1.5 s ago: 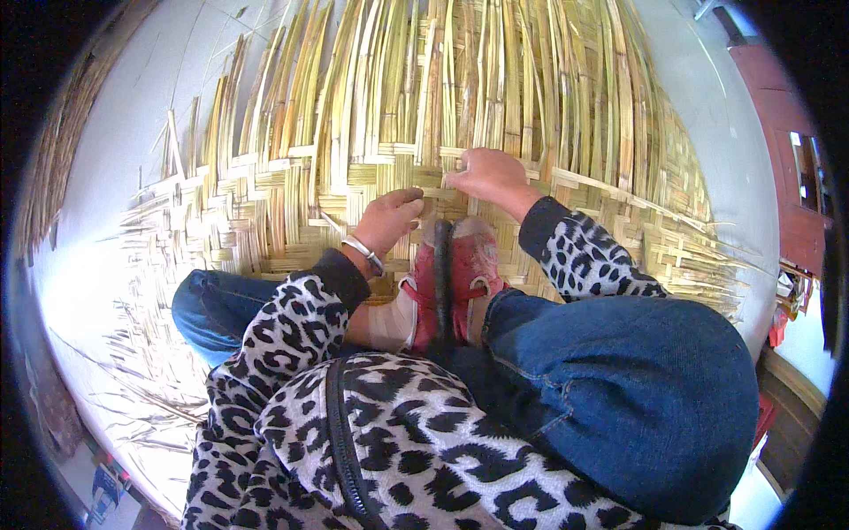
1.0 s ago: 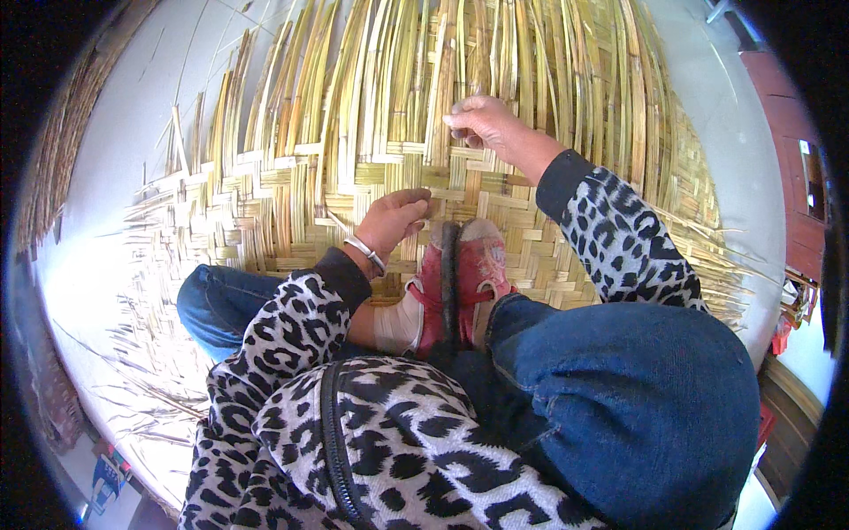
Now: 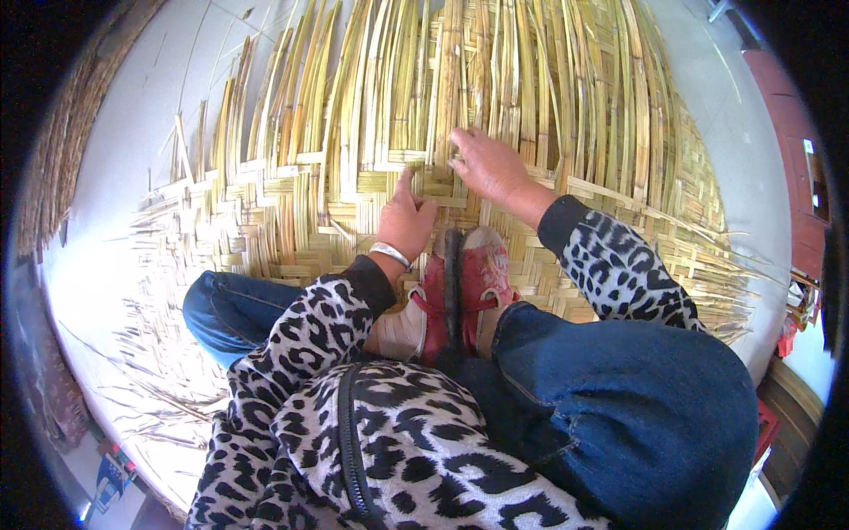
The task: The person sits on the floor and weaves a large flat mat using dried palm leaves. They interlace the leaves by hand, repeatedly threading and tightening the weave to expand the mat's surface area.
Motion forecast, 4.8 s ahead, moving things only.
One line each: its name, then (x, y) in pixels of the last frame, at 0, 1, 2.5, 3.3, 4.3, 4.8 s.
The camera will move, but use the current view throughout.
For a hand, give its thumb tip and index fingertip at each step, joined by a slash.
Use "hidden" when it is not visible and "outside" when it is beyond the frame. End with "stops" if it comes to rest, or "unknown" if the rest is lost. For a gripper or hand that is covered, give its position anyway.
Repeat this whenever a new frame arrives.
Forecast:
thin pale palm leaf strip: (617, 204) (617, 204) (525, 81) (618, 101) (612, 182) (584, 98)
left hand: (433, 203)/(408, 169) (416, 193)/(398, 164) (572, 161)/(556, 169) (567, 171)/(558, 157) (616, 193)/(613, 179) (620, 174)/(602, 173)
right hand: (453, 161)/(462, 144) (583, 200)/(578, 199) (575, 132)/(578, 132) (600, 144)/(591, 141) (663, 190)/(656, 183) (632, 163)/(631, 161)

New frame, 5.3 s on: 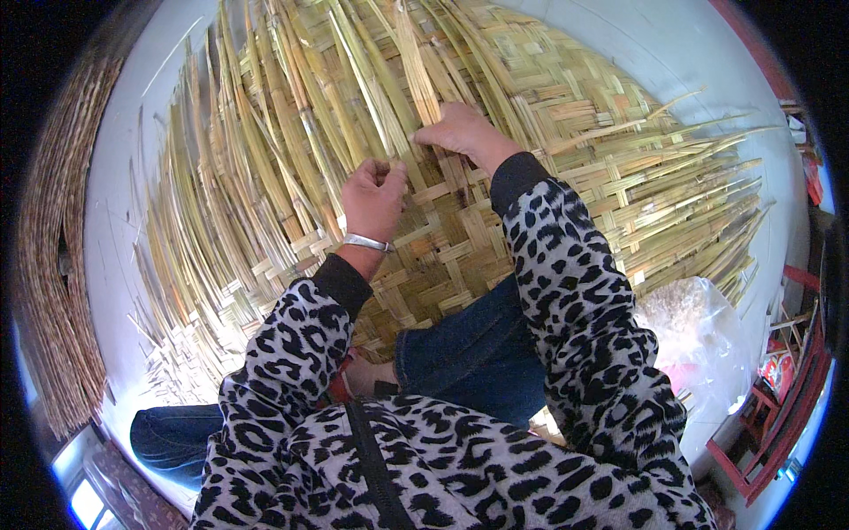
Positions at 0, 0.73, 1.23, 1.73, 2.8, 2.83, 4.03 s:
thin pale palm leaf strip: (377, 103) (468, 63) (551, 97) (530, 141) (462, 75) (462, 76) (448, 85)
yellow-green palm leaf strip: hidden hidden hidden (486, 73) (477, 57) stops
left hand: (401, 159)/(399, 173) (414, 173)/(416, 166) (418, 175)/(416, 161) (493, 160)/(481, 145) (477, 147)/(464, 154) (477, 148)/(463, 155) (468, 142)/(459, 149)
right hand: (419, 138)/(432, 130) (422, 140)/(425, 131) (485, 150)/(480, 146) (556, 119)/(549, 114) (486, 111)/(494, 106) (488, 111)/(495, 107) (479, 109)/(483, 111)

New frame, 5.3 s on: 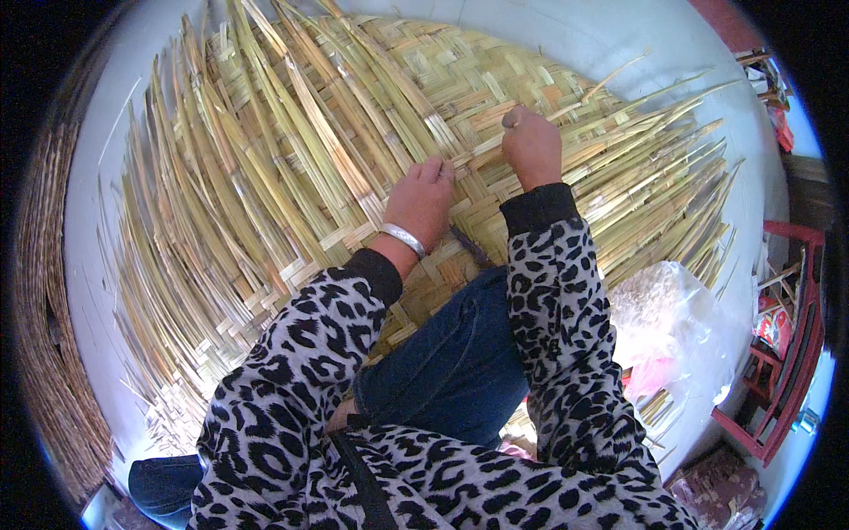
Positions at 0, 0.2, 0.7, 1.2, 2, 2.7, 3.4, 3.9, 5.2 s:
long split palm leaf strip: hidden hidden hidden outside (244, 529) (127, 475) (120, 417) (157, 342) (171, 411)
left hand: (444, 189)/(448, 167) (442, 192)/(447, 169) (179, 330)/(173, 317) (240, 506)/(244, 507) (259, 526)/(266, 527) (59, 413)/(61, 406) (150, 383)/(136, 368) (173, 318)/(167, 305) (179, 382)/(181, 376)
right hand: (511, 126)/(511, 122) (512, 120)/(511, 119) (435, 202)/(447, 195) (494, 187)/(504, 174) (353, 233)/(357, 216) (150, 392)/(132, 349) outside/(267, 11) (365, 221)/(370, 211) (265, 297)/(292, 295)

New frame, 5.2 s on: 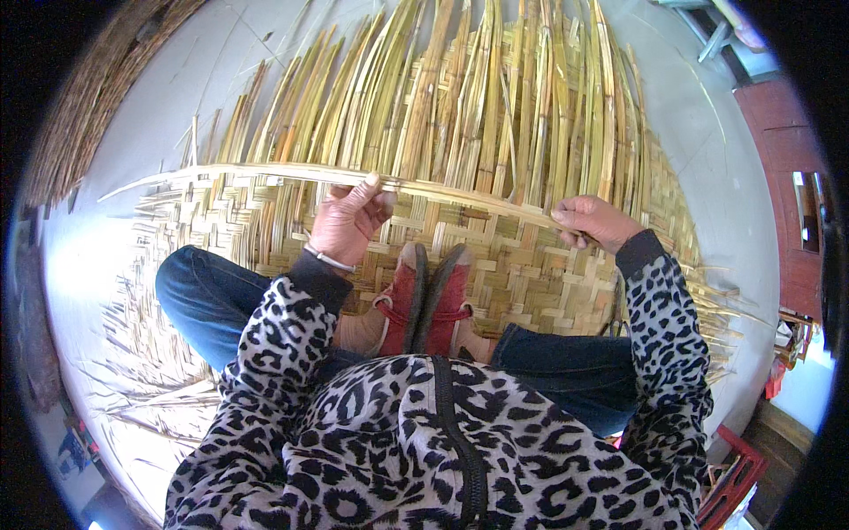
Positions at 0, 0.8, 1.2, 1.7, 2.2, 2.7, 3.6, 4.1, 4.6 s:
long split palm leaf strip: (424, 189) (423, 197) (440, 199) (451, 208) (420, 204) (408, 194) (367, 157) (497, 150) (746, 240)
left hand: (369, 177)/(375, 176) (359, 178)/(362, 184) (350, 177)/(355, 178) (361, 186)/(360, 182) (330, 174)/(344, 173) (319, 172)/(328, 178) (220, 145)/(232, 140) (236, 113)/(246, 116) (560, 158)/(551, 162)
right hand: (553, 213)/(561, 230) (534, 237)/(540, 225) (532, 238)/(539, 234) (526, 241)/(533, 237) (546, 239)/(561, 234) (586, 246)/(601, 248) (612, 239)/(619, 236) (638, 223)/(637, 221) (703, 227)/(697, 223)

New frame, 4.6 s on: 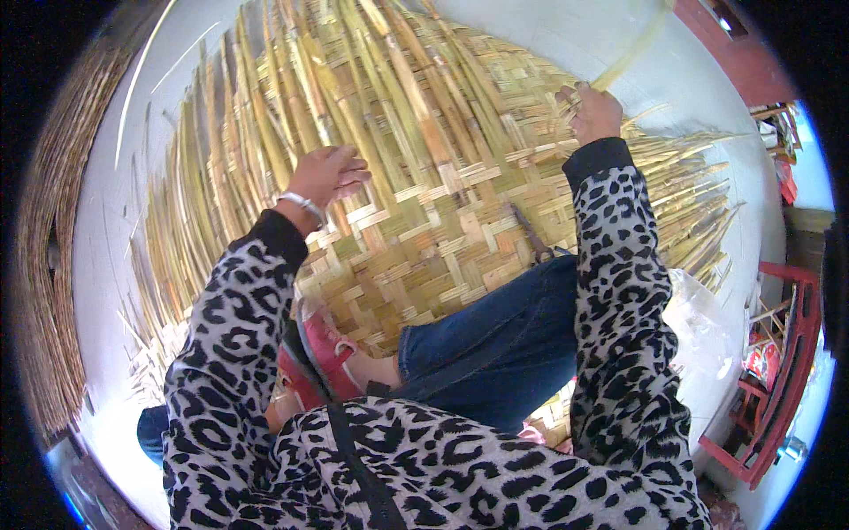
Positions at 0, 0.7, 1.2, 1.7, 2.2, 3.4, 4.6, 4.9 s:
long split palm leaf strip: (630, 56) (541, 59) (516, 66) (515, 61) (512, 59) (372, 136) (445, 150) (452, 151)
broad green palm leaf strip: (361, 132) (382, 94) (405, 82) (417, 72) (411, 58) (397, 69) stops
left hand: (349, 147)/(356, 151) (387, 108)/(390, 122) (402, 90)/(430, 96) (444, 82)/(440, 98) (426, 55)/(454, 65) (284, 164)/(287, 164) (384, 170)/(368, 167) (378, 173)/(364, 175)
right hand: (580, 81)/(574, 82) (524, 83)/(518, 94) (511, 96)/(516, 99) (512, 94)/(509, 102) (515, 89)/(514, 91) (516, 107)/(522, 104) (572, 116)/(575, 110) (587, 131)/(595, 132)

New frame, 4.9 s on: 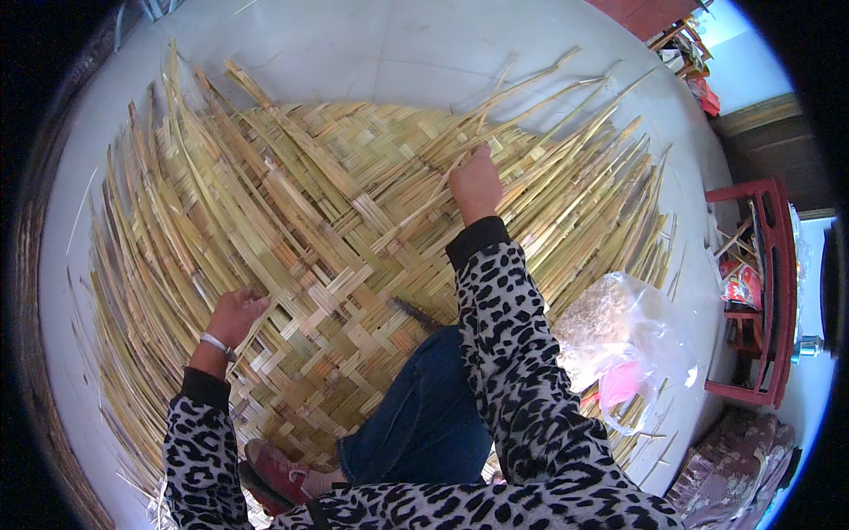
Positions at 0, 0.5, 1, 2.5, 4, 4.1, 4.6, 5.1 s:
long split palm leaf strip: (325, 254) (319, 256) (316, 254) (247, 327) (276, 310) stops
left hand: (267, 302)/(258, 304) (269, 299)/(263, 304) (267, 299)/(264, 301) (204, 386)/(194, 385) (268, 331)/(257, 323) (270, 328)/(260, 321) (263, 313)/(261, 316) (269, 317)/(258, 319)
right hand: (465, 165)/(475, 161) (449, 166)/(464, 169) (480, 133)/(477, 133) (372, 200)/(376, 193) (402, 205)/(403, 194) (406, 208)/(402, 195) (402, 202)/(401, 190) (395, 200)/(402, 189)

